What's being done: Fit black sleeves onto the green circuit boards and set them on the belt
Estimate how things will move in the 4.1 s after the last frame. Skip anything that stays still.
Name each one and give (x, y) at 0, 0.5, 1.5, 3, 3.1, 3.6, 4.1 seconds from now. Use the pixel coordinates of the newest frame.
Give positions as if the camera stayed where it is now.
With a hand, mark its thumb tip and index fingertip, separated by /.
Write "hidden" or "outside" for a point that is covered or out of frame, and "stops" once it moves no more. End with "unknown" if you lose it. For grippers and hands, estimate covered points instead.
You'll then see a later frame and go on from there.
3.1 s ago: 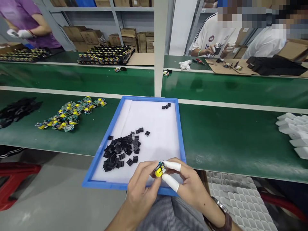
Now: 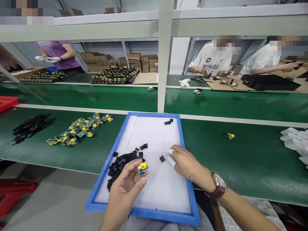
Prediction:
green circuit board with yellow transformer: (142, 169) (149, 173) (158, 184) (164, 190) stops
small black sleeve: (162, 158) (161, 165) (164, 184) (167, 191) (168, 190) (168, 190) hidden
left hand: (144, 177)/(142, 163) (149, 177)/(148, 164) (156, 190)/(158, 174) (168, 199)/(167, 180) (168, 197)/(167, 179) (170, 200)/(169, 181) (168, 198)/(168, 182)
right hand: (178, 162)/(169, 162) (165, 164)/(161, 162) (169, 185)/(167, 180) (172, 195)/(166, 195) (172, 194)/(165, 194) stops

